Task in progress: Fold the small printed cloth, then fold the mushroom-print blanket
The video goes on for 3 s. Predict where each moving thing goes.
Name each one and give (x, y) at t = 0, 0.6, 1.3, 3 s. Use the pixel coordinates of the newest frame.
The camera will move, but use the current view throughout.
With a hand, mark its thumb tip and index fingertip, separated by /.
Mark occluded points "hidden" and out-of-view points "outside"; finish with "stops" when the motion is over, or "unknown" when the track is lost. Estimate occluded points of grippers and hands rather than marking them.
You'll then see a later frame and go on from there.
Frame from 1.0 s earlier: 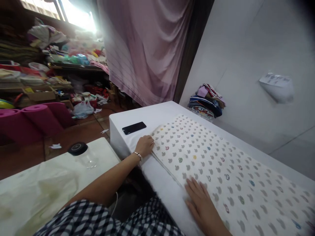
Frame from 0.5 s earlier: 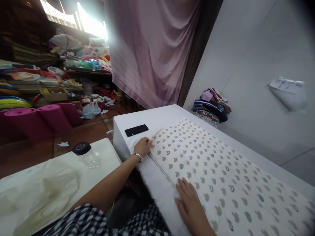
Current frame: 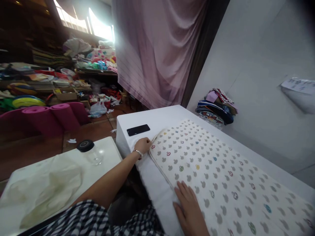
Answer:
white mushroom-print blanket: (221, 175) (220, 173) (219, 173) (212, 164)
right hand: (177, 203)/(175, 188) (177, 203)/(174, 188) (176, 203)/(173, 188) (173, 171)/(171, 175)

